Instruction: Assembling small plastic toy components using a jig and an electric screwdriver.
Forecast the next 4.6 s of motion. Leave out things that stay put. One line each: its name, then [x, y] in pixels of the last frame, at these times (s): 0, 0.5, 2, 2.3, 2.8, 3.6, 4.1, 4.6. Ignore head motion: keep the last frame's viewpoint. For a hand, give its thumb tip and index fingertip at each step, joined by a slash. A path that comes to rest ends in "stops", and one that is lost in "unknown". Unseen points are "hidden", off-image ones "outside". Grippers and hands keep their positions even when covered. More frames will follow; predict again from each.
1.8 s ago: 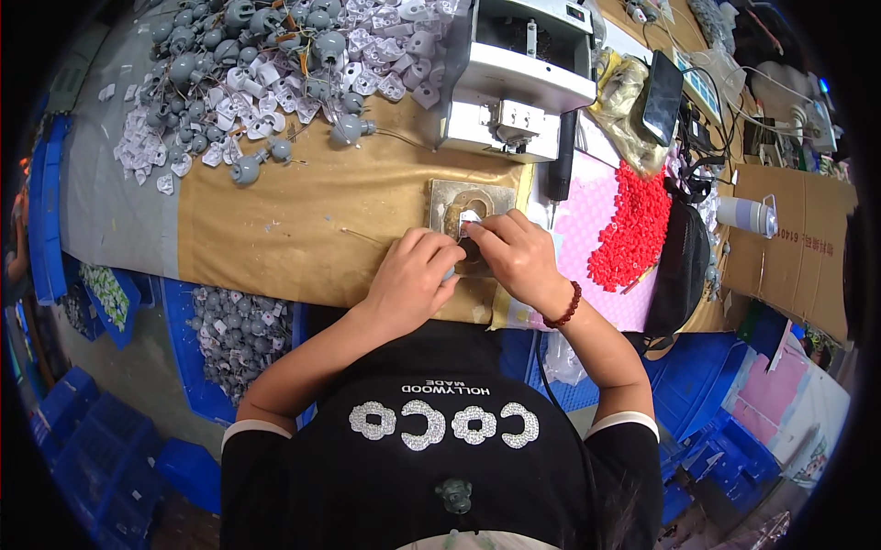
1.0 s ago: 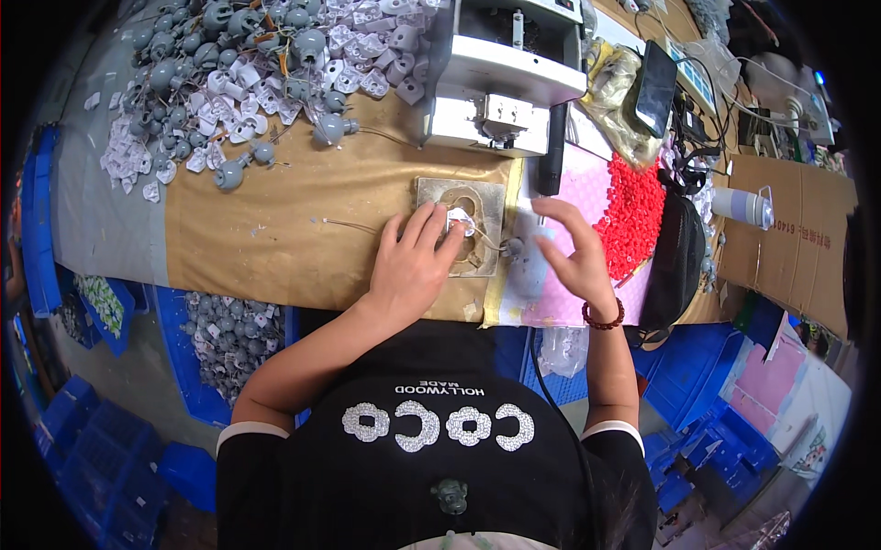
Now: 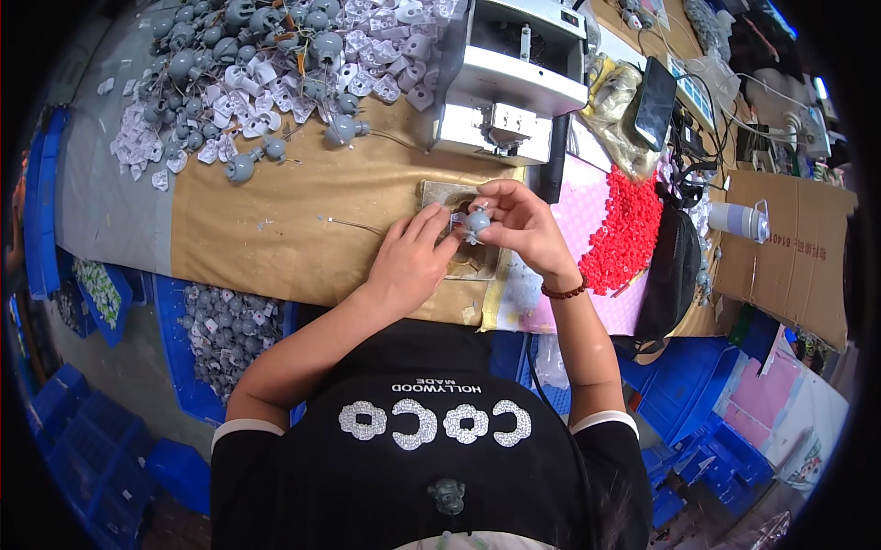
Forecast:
grey toy figure with string: [478, 221] [470, 212] [471, 221] [469, 219] [468, 217] [470, 218] [472, 224] [453, 230]
black electric screwdriver: [553, 158] [553, 158] [595, 87] [589, 195] [583, 231] [610, 189] [563, 153] [563, 153]
left hand: [436, 262]/[456, 235] [450, 245]/[460, 221] [459, 235]/[466, 210] [458, 231]/[468, 211] [458, 230]/[469, 209] [459, 233]/[463, 208] [456, 241]/[461, 218] [430, 251]/[434, 229]
right hand: [482, 235]/[479, 187] [470, 229]/[470, 194] [512, 108]/[550, 50] [503, 200]/[553, 122] [487, 230]/[530, 176] [530, 185]/[554, 161] [519, 194]/[524, 177] [484, 184]/[475, 181]

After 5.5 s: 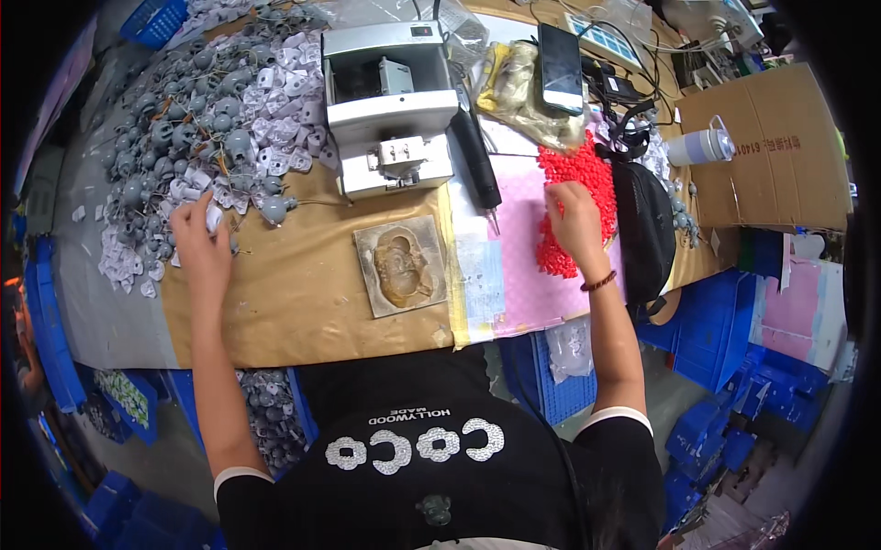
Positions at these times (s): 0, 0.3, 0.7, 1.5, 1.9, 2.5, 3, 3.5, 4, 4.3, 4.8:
small white plastic plate: [213, 217] [295, 291] [318, 286] [397, 260] stops
tiny red plastic piece: hidden hidden [543, 168] [455, 224] [399, 262] stops
grey toy figure with string: [275, 209] [275, 209] [275, 209] [275, 209] [260, 214] [200, 218] [163, 185] [165, 247] [215, 270] [232, 290] [211, 293]
tangled bunch of grey toy figures: hidden hidden hidden hidden hidden [266, 237] [204, 203] [222, 246] [269, 265] [255, 265] [255, 265]
grey toy figure with string: hidden hidden hidden hidden hidden hidden hidden hidden [265, 243] [269, 245] [263, 185]
left hand: [224, 224]/[214, 200] [290, 299]/[287, 285] [329, 302]/[322, 292] [306, 233]/[287, 217] [273, 213]/[251, 203] [213, 215]/[204, 190] [177, 188]/[166, 154] [185, 241]/[172, 216] [225, 271]/[219, 246] [244, 292]/[235, 270] [218, 286]/[206, 268]
right hand: [541, 206]/[540, 200] [548, 190]/[543, 183] [540, 183]/[539, 174] [413, 271]/[405, 263] [433, 242]/[427, 232] [432, 235]/[426, 227] [428, 239]/[423, 232] [420, 245]/[414, 238] [405, 248]/[399, 242] [344, 260]/[332, 251] [311, 175]/[285, 154]

